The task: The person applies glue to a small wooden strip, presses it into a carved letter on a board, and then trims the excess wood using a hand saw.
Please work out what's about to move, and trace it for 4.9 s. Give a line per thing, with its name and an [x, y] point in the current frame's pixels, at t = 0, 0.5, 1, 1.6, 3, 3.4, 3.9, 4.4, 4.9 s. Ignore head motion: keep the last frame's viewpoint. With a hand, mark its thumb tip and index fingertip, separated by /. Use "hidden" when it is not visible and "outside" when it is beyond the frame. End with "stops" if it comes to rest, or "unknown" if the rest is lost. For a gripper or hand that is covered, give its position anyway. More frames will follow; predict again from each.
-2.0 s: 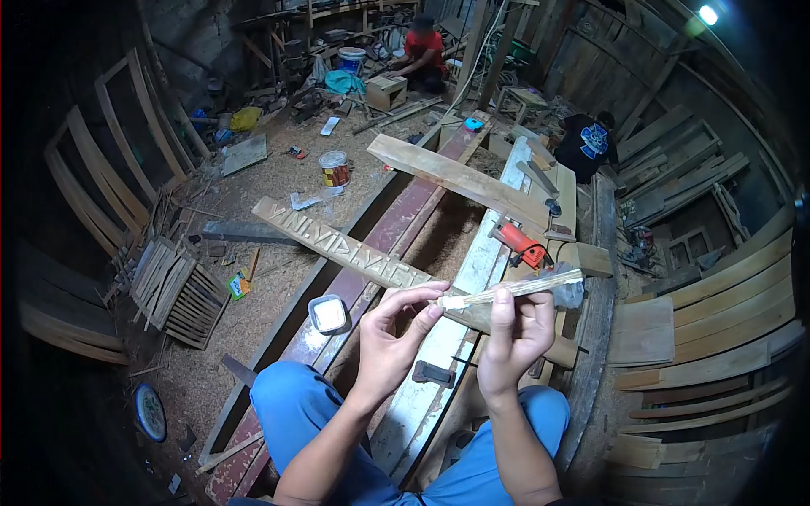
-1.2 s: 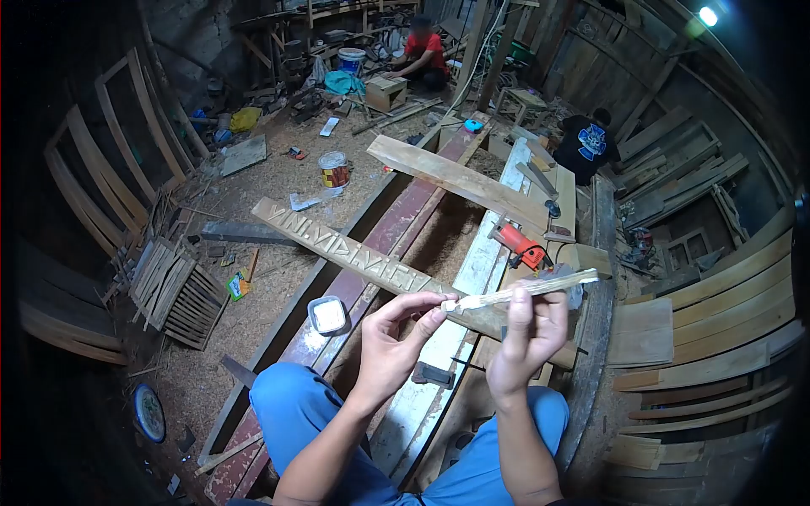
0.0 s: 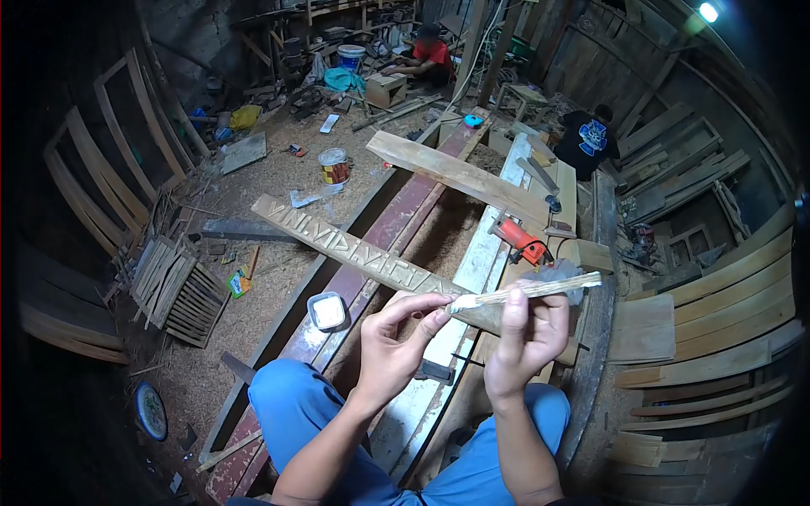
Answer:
right hand: [513, 291]/[526, 281] [518, 293]/[531, 283] [505, 294]/[518, 285] [500, 294]/[509, 286] [501, 295]/[514, 286] [498, 299]/[513, 287] stops

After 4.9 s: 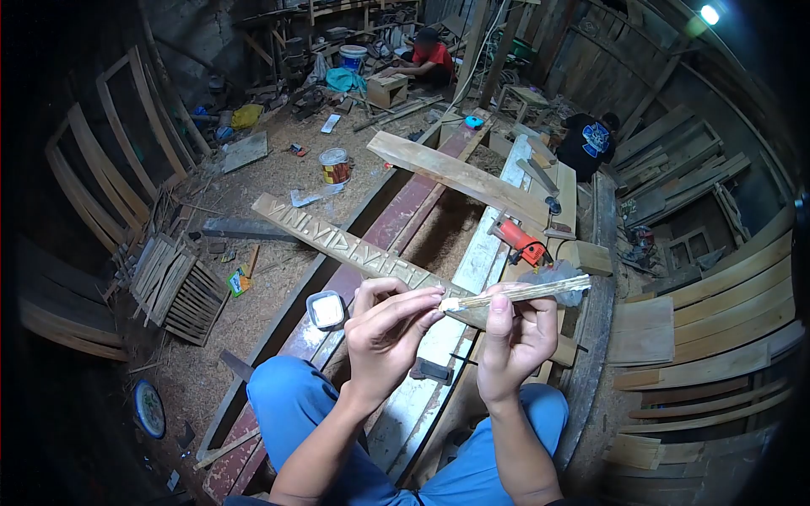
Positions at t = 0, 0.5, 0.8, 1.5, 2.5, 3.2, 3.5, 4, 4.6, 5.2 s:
thin wooden glue applicator stick: [516, 293] [515, 293] [516, 293] [517, 293] [513, 294] [522, 294] [530, 303] [501, 281] [443, 287] [441, 289]
tiny pale wooden piece: [443, 307] [442, 308] [442, 308] [443, 308] [436, 307] [442, 310] [440, 308] [426, 299] [434, 304] [435, 302]
left hand: [438, 311]/[439, 292] [438, 312]/[437, 291] [438, 311]/[438, 291] [438, 312]/[436, 293] [433, 312]/[429, 293] [439, 315]/[437, 297] [437, 313]/[433, 297] [422, 306]/[421, 287] [432, 310]/[428, 292] [432, 310]/[429, 292]
right hand: [493, 299]/[506, 283] [492, 298]/[506, 282] [493, 298]/[506, 283] [493, 299]/[508, 283] [493, 300]/[505, 286] [496, 299]/[513, 285] [508, 302]/[521, 290] [476, 292]/[484, 283] [441, 313]/[447, 304] [445, 315]/[450, 303]

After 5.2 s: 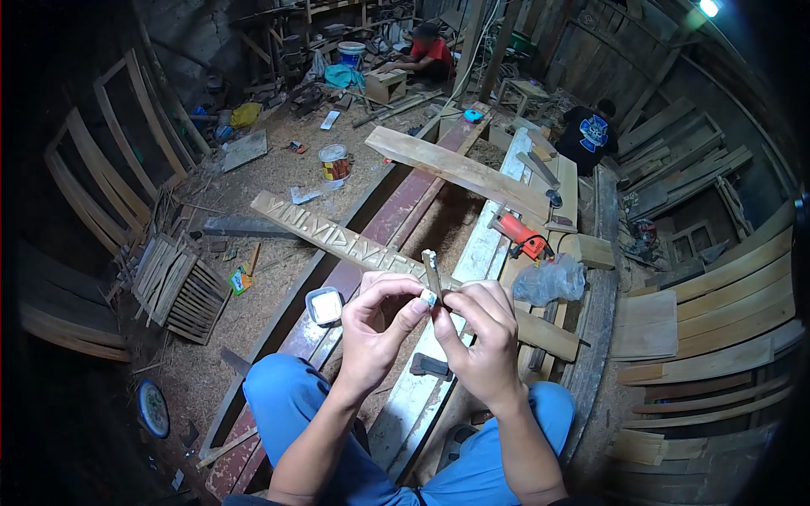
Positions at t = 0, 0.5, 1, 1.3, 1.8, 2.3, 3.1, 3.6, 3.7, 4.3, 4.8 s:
thin wooden glue applicator stick: [434, 283] [443, 283] [446, 284] [446, 284] [442, 286] [445, 277] [443, 280] [440, 282] [440, 282] [438, 287] [470, 293]
tiny pale wooden piece: [428, 297] [428, 296] [429, 294] [427, 293] [426, 291] [434, 297] [437, 299] [434, 298] [434, 299] [428, 295] [399, 292]
left hand: [425, 305]/[422, 287] [426, 302]/[421, 285] [425, 299]/[423, 284] [424, 298]/[422, 282] [424, 299]/[420, 281] [431, 302]/[427, 286] [432, 305]/[428, 290] [429, 303]/[425, 287] [430, 303]/[426, 287] [425, 297]/[421, 283] [396, 300]/[393, 282]
right hand: [439, 310]/[444, 298] [440, 310]/[447, 299] [438, 310]/[447, 300] [436, 310]/[444, 301] [435, 310]/[444, 302] [447, 304]/[455, 293] [448, 309]/[456, 297] [444, 310]/[451, 298] [444, 309]/[450, 299] [443, 314]/[453, 306] [454, 309]/[464, 300]

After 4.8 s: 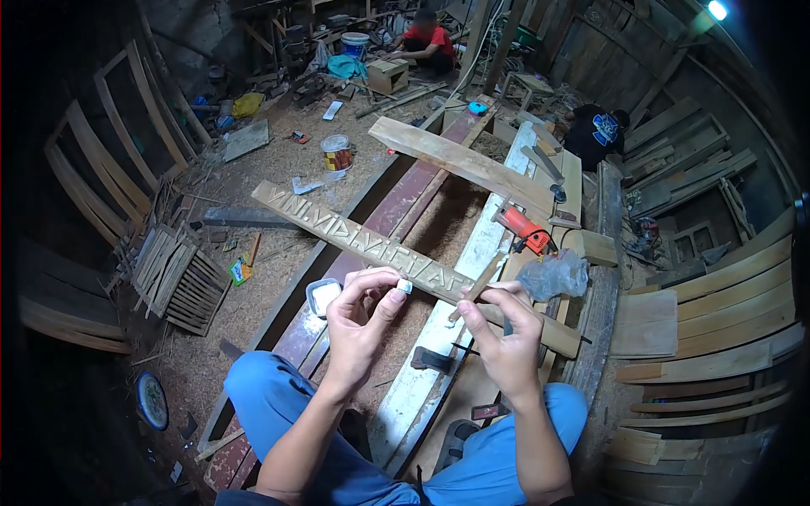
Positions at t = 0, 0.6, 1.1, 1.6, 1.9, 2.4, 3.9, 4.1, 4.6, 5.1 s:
thin wooden glue applicator stick: [477, 288] [400, 329] [340, 290] stops
tiny pale wooden piece: [405, 286] [325, 305] [292, 316] [316, 309] [380, 302] [486, 330] [525, 328] [514, 325] [478, 303] [470, 300]
left hand: [402, 294]/[398, 275] [323, 307]/[321, 301] [291, 319]/[288, 317] [315, 311]/[312, 307] [379, 304]/[378, 298] [485, 333]/[482, 322] [487, 318]/[487, 313] [482, 304]/[482, 299] [453, 310]/[450, 302] [455, 305]/[452, 298]
right hand: [461, 304]/[472, 295] [387, 318]/[389, 313] [326, 294]/[331, 292] [348, 306]/[361, 295] [415, 327]/[422, 317] [493, 336]/[497, 320] [530, 329]/[529, 326] [515, 324]/[518, 322] [478, 300]/[482, 294] [470, 298]/[476, 292]

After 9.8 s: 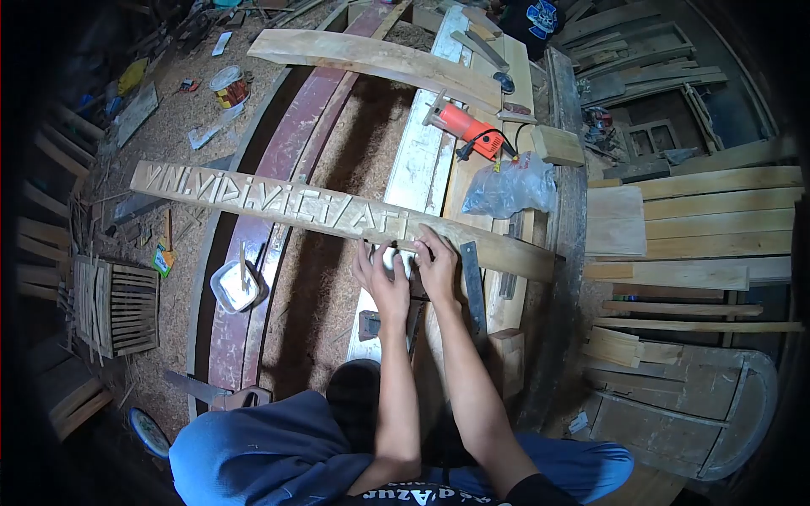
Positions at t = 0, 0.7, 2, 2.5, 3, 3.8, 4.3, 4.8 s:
left hand: [398, 255]/[390, 240] [406, 238]/[351, 227] unknown

